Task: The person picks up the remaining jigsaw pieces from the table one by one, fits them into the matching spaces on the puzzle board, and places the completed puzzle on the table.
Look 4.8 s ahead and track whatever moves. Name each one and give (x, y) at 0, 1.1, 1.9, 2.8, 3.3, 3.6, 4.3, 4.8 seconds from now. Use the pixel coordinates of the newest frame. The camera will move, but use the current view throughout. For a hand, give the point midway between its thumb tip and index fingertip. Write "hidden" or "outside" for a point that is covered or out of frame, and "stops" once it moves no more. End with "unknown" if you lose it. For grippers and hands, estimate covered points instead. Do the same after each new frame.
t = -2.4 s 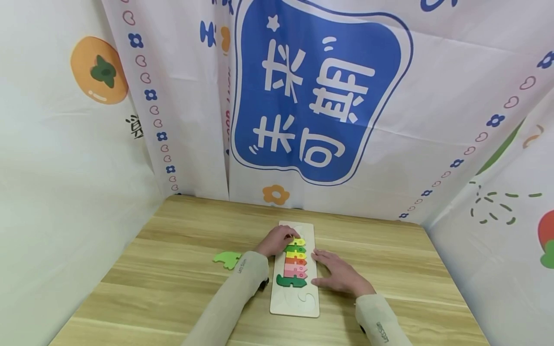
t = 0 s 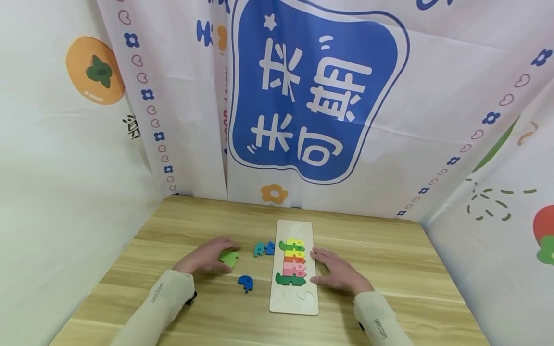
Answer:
light green crocodile head piece: (229, 258) (237, 266) (236, 253) (243, 235) (275, 227) (288, 226) (296, 229) (296, 232)
left hand: (230, 257) (230, 261) (227, 247) (233, 229) (266, 220) (280, 219) (289, 223) (287, 229)

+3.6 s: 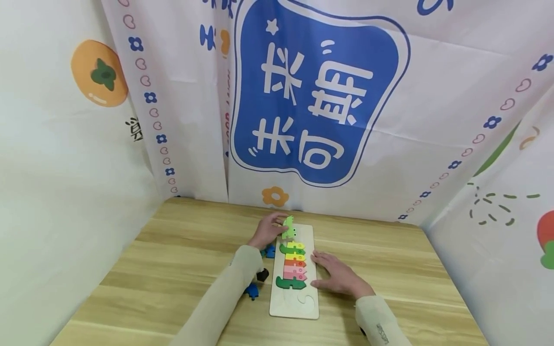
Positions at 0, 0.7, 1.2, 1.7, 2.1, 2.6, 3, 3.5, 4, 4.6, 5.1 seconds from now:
dark blue curved tail piece: (253, 290) (253, 290) (253, 290) (253, 290) (253, 290) (253, 290) (252, 286) (256, 279) stops
left hand: (281, 222) (290, 226) (288, 232) (285, 230) (267, 241) (248, 287) (250, 285) (253, 276) (254, 274) (259, 250) (267, 250)

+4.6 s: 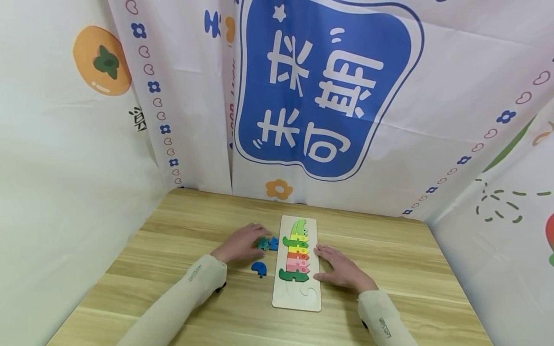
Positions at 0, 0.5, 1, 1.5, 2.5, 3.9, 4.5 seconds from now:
blue notched puzzle piece: (274, 244) (274, 243) (272, 239) (272, 236) (276, 244) (295, 283) (295, 283)
left hand: (262, 243) (270, 243) (267, 238) (267, 233) (263, 244) (286, 284) (285, 285)

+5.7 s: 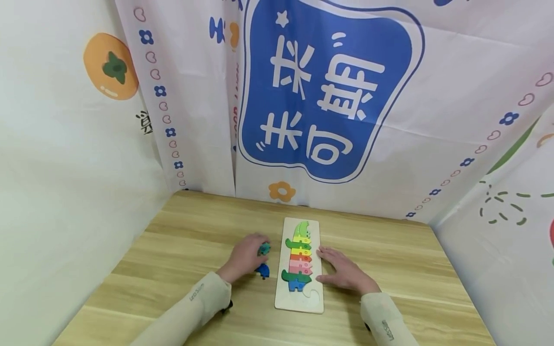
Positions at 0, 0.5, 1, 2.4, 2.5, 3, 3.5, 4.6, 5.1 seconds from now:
teal puzzle piece: (264, 249) (265, 248) (268, 249) (273, 245) (274, 245) (275, 248) (274, 253) (278, 265) (280, 268)
left hand: (263, 249) (260, 248) (264, 249) (270, 241) (270, 241) (268, 241) (273, 252) (278, 268) (280, 270)

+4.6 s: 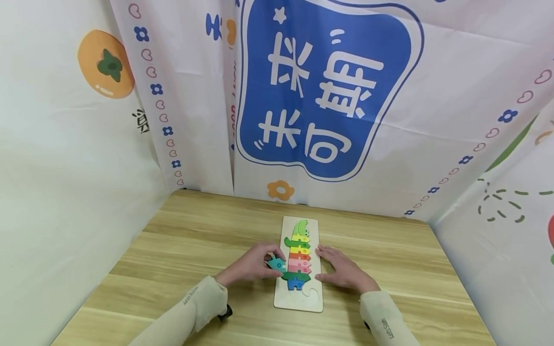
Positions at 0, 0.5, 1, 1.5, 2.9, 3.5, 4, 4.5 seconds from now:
teal puzzle piece: (277, 264) (279, 268) (279, 273) (275, 277) (297, 293) stops
left hand: (276, 268) (279, 269) (278, 272) (274, 279) (288, 293) (288, 294) (287, 292) (273, 276)

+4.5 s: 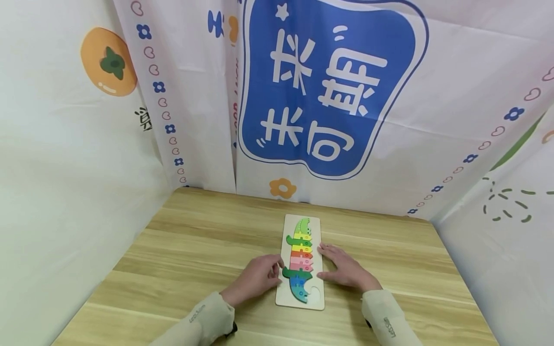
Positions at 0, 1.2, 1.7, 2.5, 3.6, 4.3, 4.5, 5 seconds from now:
dark blue curved tail piece: hidden (268, 268) (274, 270) (300, 281) (315, 293) stops
left hand: (275, 274) (263, 264) (270, 263) (296, 275) (313, 287) (312, 290) stops

